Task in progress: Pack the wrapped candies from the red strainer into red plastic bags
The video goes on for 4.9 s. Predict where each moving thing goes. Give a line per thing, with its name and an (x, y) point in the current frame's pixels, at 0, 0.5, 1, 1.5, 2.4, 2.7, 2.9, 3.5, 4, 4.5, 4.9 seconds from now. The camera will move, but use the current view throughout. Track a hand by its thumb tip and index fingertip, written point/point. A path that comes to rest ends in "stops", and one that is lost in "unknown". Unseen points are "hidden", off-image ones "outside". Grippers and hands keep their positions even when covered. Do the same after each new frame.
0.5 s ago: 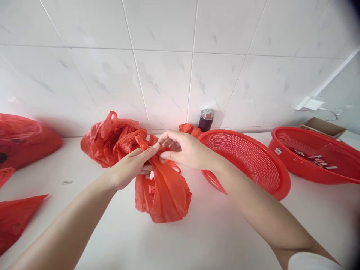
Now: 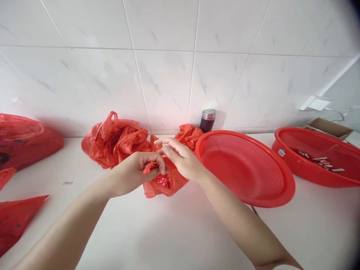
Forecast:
red plastic bag with candies: (166, 178) (165, 190) (164, 189) (163, 183) (158, 220) (155, 213) (158, 212) (154, 216) (161, 215) (162, 215) (162, 210)
left hand: (157, 171)/(160, 176) (148, 169)/(153, 168) (155, 175)/(157, 176) (149, 174)/(153, 171) (123, 214)/(125, 231) (126, 202)/(136, 203) (151, 203)/(144, 190) (143, 200)/(144, 192) (149, 201)/(151, 190) (150, 201)/(151, 191) (154, 202)/(158, 194)
right hand: (165, 149)/(155, 148) (173, 155)/(177, 164) (167, 176)/(169, 170) (174, 168)/(173, 166) (186, 182)/(191, 194) (175, 186)/(182, 186) (172, 194)/(178, 188) (164, 205)/(168, 192) (175, 190)/(174, 196) (176, 190)/(175, 195) (174, 195)/(175, 194)

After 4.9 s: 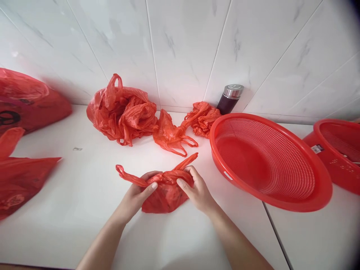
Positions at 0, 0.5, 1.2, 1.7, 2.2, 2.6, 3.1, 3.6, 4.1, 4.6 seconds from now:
red plastic bag with candies: (165, 192) (165, 201) (164, 200) (174, 207) (45, 142) (1, 199) outside outside stops
red plastic bag: (172, 135) (172, 135) (172, 135) (172, 135) (172, 135) (172, 135) (172, 135) (172, 135) (175, 148) (165, 151)
left hand: (157, 182)/(162, 173) (155, 185)/(153, 205) (150, 181)/(152, 196) (169, 195)/(169, 181) (84, 113)/(85, 121) outside outside (136, 152)/(138, 146) (165, 166)/(169, 163) (142, 158)/(142, 158)
right hand: (179, 179)/(180, 176) (195, 166)/(185, 179) (195, 165)/(186, 175) (197, 172)/(186, 177) (193, 173)/(190, 173) (184, 176)/(183, 176) (186, 174)/(184, 175) (177, 172)/(173, 162) (177, 176)/(171, 173) (196, 175)/(186, 165)

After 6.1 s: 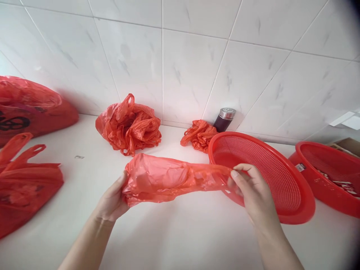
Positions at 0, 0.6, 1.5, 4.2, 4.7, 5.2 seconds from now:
red plastic bag: (169, 180) (163, 190) (170, 195) (217, 207) (217, 207) (175, 203)
red plastic strainer: (331, 177) (331, 177) (331, 177) hidden (281, 148) (220, 161)
left hand: (130, 170)/(138, 173) (141, 176)/(143, 172) (136, 198)/(144, 187) (238, 173)/(223, 155) (212, 187)/(216, 180) (147, 191)/(148, 180)
right hand: (233, 171)/(233, 170) (186, 207)/(177, 190) (193, 209)/(179, 184) unknown

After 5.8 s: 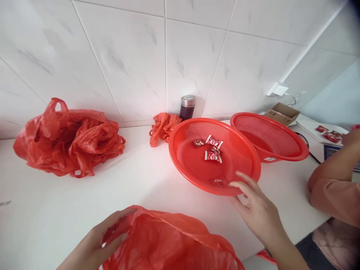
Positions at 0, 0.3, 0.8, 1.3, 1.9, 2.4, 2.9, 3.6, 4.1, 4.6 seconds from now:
red plastic bag: (172, 244) (172, 244) (170, 237) (172, 240) (163, 202) (163, 203) (156, 208) (155, 204) stops
red plastic strainer: (214, 156) (224, 145) stops
red and white candy packet: (213, 156) (213, 156) (214, 159) (214, 160) (229, 154) (189, 170) (181, 193) (179, 187) stops
red and white candy packet: (214, 142) (214, 142) (214, 142) (214, 142) (214, 142) (214, 142) (214, 142) (214, 142) (223, 147) (182, 154)
dark red wrapped candy: (219, 182) (219, 182) hidden hidden hidden (181, 184) (173, 201) (139, 207) stops
dark red wrapped candy: (199, 143) (199, 143) (199, 143) (199, 143) (199, 143) (199, 143) (199, 143) (214, 141) (215, 142) (189, 140)
left hand: (125, 232)/(134, 209) (130, 225)/(139, 204) (130, 213)/(136, 198) (131, 215)/(138, 200) (128, 203)/(130, 189) (139, 202)/(135, 185) (136, 211)/(135, 185) (132, 210)/(133, 188) (131, 211)/(133, 189) (132, 212)/(130, 186)
right hand: (230, 196)/(230, 186) (228, 185)/(223, 172) (211, 174)/(207, 170) (205, 162)/(205, 143) (223, 158)/(220, 148) (186, 178)/(179, 167) (187, 201)/(171, 186) (211, 146)/(213, 134) (213, 148)/(211, 141) (194, 151)/(188, 137)

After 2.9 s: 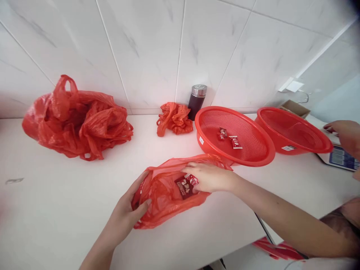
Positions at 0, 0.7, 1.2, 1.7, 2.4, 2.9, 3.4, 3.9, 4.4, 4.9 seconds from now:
red plastic bag: (172, 191) (169, 188) (171, 188) (171, 187) (164, 190) (166, 190) (168, 190) (168, 189) (173, 185) (174, 186)
red and white candy packet: (235, 142) (235, 142) (235, 139) hidden (173, 185) (168, 182) (169, 176) (171, 174) (164, 203) (163, 204)
dark red wrapped candy: (184, 187) (161, 184) stops
dark red wrapped candy: (223, 133) (223, 133) (223, 135) (208, 128) (184, 179) hidden hidden hidden hidden hidden
left hand: (150, 193)/(147, 170) (146, 192)/(145, 173) (146, 193)/(145, 173) (146, 194)/(142, 171) (142, 199)/(131, 170) (144, 198)/(133, 170) (147, 196)/(144, 174) (150, 197)/(152, 176) (154, 200)/(158, 202) (153, 199)/(155, 211)
right hand: (196, 188)/(181, 173) (219, 138)/(222, 127) (220, 141)/(218, 133) (210, 139)/(203, 125) (172, 187)/(170, 170) (179, 181)/(177, 162) (172, 194)/(166, 187) (174, 184)/(168, 179) (171, 188)/(166, 188) (167, 188)/(177, 200)

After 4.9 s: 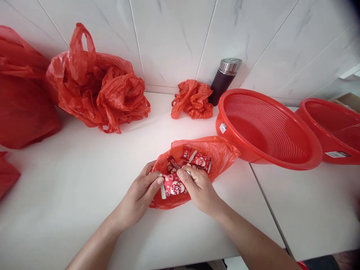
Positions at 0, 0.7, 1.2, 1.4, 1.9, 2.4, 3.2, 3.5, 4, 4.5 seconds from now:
red plastic bag: (186, 170) (182, 170) (179, 172) stops
red and white candy packet: (200, 161) (200, 161) (206, 154) (205, 150) (209, 149) (204, 149) stops
red and white candy packet: (174, 185) (180, 184) stops
dark red wrapped candy: hidden hidden (196, 170) (196, 170) (196, 170) (192, 169) (203, 159) stops
left hand: (163, 178)/(164, 191) (162, 179)/(164, 163) (156, 174)/(155, 154) stops
right hand: (179, 170)/(189, 185) (186, 168)/(194, 177) (204, 158)/(202, 147) (212, 149)/(202, 144) (215, 147)/(206, 147) (192, 174)/(193, 165) (213, 165)/(202, 166) (207, 160)/(202, 156) (194, 167)/(195, 159) (200, 158)/(197, 158)

